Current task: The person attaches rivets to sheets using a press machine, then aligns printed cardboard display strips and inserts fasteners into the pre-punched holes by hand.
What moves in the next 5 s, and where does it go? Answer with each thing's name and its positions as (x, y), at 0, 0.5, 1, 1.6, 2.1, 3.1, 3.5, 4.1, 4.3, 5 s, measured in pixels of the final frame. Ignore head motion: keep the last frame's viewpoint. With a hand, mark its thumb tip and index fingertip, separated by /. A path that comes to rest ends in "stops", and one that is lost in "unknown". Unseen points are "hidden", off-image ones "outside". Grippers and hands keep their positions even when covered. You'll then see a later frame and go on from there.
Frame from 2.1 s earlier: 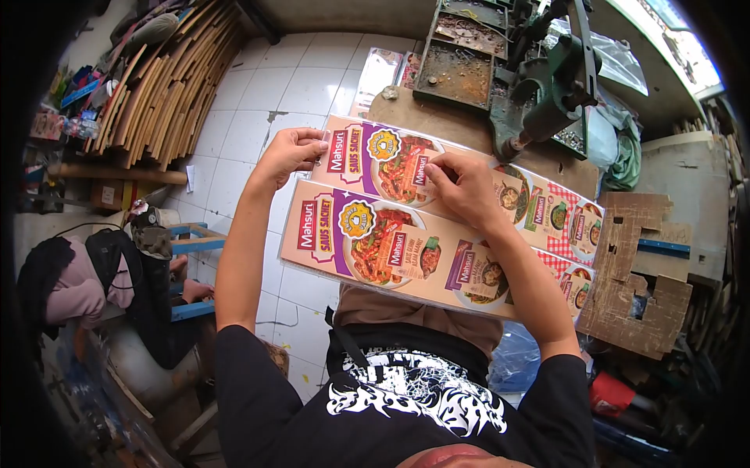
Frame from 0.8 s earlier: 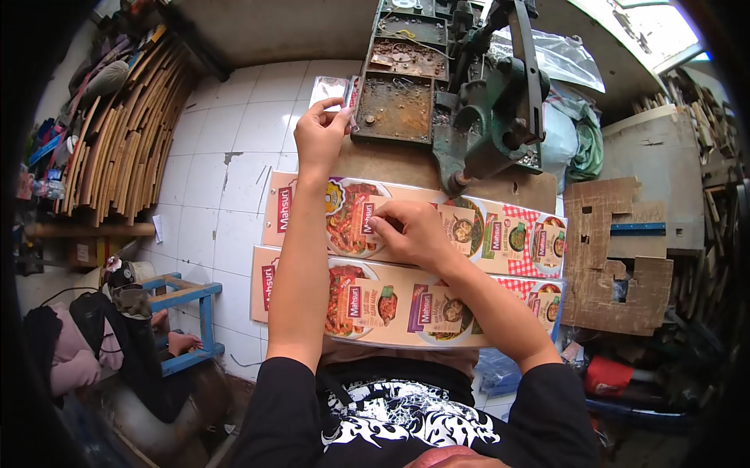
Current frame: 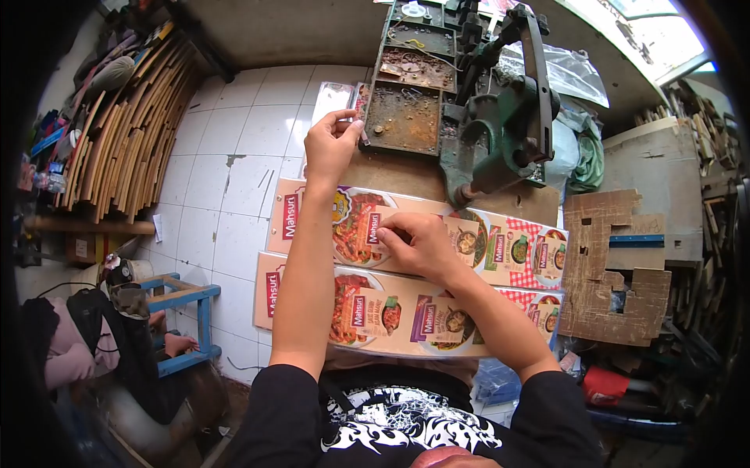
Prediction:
small pinkish-white tape strip: (363, 135) (361, 134) (371, 140) (371, 138) (375, 141) (381, 141) (377, 143) (370, 136) stops
left hand: (359, 123)/(355, 115) (359, 123)/(355, 115) (368, 127)/(359, 121) (362, 125)/(358, 120) (368, 131)/(364, 121) (375, 129)/(367, 120) (375, 131)/(364, 121) (354, 109)/(345, 102) (326, 87)/(323, 81) (251, 266)/(240, 240)
right hand: (380, 233)/(383, 230) (381, 233)/(382, 229) (381, 233)/(383, 229) (383, 232)/(384, 227) (384, 233)/(384, 228) (385, 232)/(385, 227) (383, 234)/(384, 231) (383, 235)/(383, 227) (386, 231)/(384, 222) (532, 314)/(542, 292)

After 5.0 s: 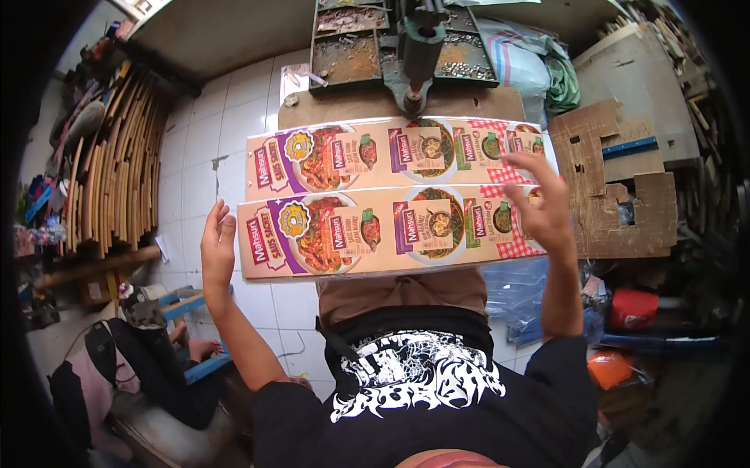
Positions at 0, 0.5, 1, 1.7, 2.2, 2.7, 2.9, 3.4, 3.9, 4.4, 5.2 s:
printed Mahsuri cardboard display strip: (393, 229) (413, 226) (412, 226) (408, 227) (402, 229) stops
left hand: (230, 214)/(220, 199) (247, 213)/(245, 193) (250, 208)/(247, 188) (245, 214)/(240, 197) (237, 237)/(234, 231) (393, 216)/(377, 183) (402, 211)/(382, 178) (402, 210)/(384, 177) (403, 210)/(385, 177) (402, 209)/(382, 177) (404, 125)/(402, 112)
right hand: (509, 186)/(511, 161) (557, 206)/(555, 191) (548, 205)/(547, 190) (549, 204)/(549, 189) (559, 214)/(558, 208) (496, 114)/(496, 102) (475, 49)/(476, 46) (462, 62)/(464, 58) (464, 61)/(464, 60) (492, 26)/(489, 26) (418, 119)/(410, 120)

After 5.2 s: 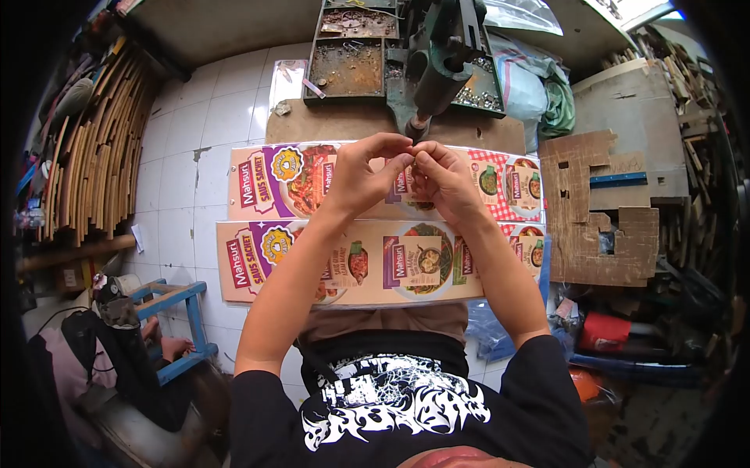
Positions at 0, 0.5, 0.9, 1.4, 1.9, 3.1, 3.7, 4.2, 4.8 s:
small metal eyelet rivet: (412, 152) (411, 155) (415, 158) (428, 155) (415, 159) (409, 161) stops
left hand: (407, 158)/(406, 142) (408, 159)/(407, 149) (405, 163)/(410, 151) (386, 184)/(391, 176) (393, 167)/(395, 160) stops
right hand: (421, 153)/(413, 151) (418, 155)/(411, 152) (422, 157)/(424, 151) (437, 153)/(439, 146) (424, 157)/(428, 153) (415, 160)/(422, 157) (414, 164)/(421, 158) stops

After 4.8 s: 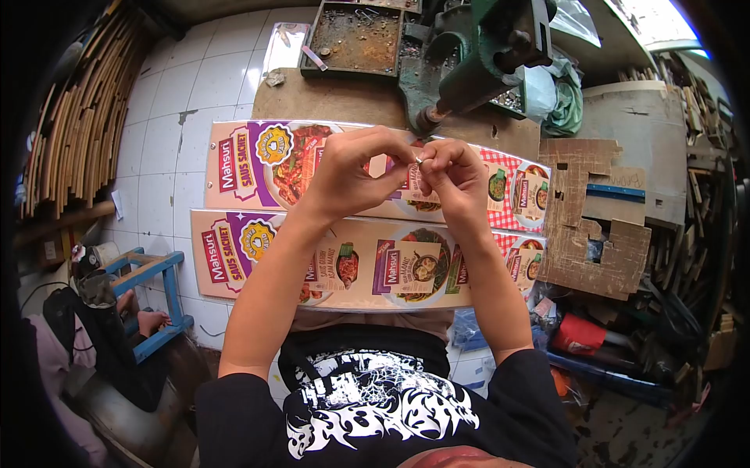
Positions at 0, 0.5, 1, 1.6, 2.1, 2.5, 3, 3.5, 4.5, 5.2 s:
left hand: (402, 165)/(407, 158) (403, 166)/(408, 156) (401, 167)/(409, 158) (410, 167)/(410, 154) (415, 173)/(412, 155) (409, 168)/(410, 154) (412, 174)/(412, 136) (415, 172)/(411, 139) (412, 159)/(417, 145) (412, 164)/(417, 149)

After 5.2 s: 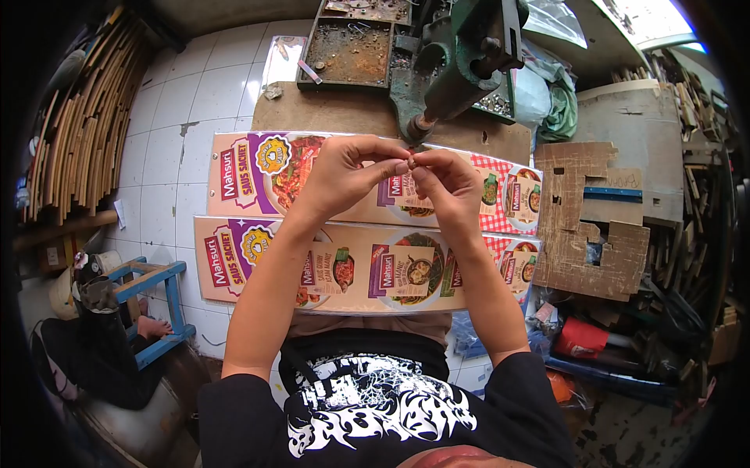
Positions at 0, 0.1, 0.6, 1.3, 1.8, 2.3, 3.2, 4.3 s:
small metal eyelet rivet: (411, 161) (414, 161) (420, 158) (437, 144) (427, 123) (437, 124) hidden hidden
left hand: (402, 170)/(407, 156) (402, 167)/(405, 154) (397, 157)/(397, 146) (394, 155)/(394, 146) (393, 154)/(395, 146) (394, 155)/(396, 147) (396, 158)/(396, 148) (409, 191)/(413, 183)
right hand: (415, 173)/(414, 161) (419, 170)/(419, 158) (425, 165)/(423, 154) (441, 151)/(441, 140) (431, 124)/(431, 123) (442, 126)/(442, 116) (430, 155)/(436, 134) (493, 136)/(501, 111)

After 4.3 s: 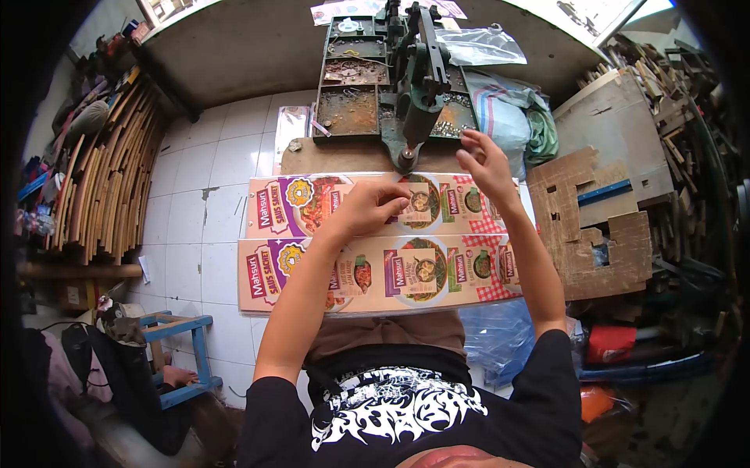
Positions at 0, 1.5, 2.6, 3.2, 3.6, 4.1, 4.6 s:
printed Mahsuri cardboard display strip: (384, 274) (383, 274) (383, 278) (392, 278) (389, 284) (448, 277) (450, 249)
left hand: (405, 204)/(407, 199) (235, 273)/(233, 267) (224, 278)/(229, 264) (193, 280)/(215, 222) (266, 265)/(250, 226) (387, 234)/(384, 193) (391, 197)/(396, 191)
right hand: (461, 152)/(464, 133) (528, 262)/(533, 257) (533, 258)/(532, 252) (612, 274)/(592, 277) (586, 298)/(570, 290) (487, 301)/(491, 262) (477, 267)/(485, 236)

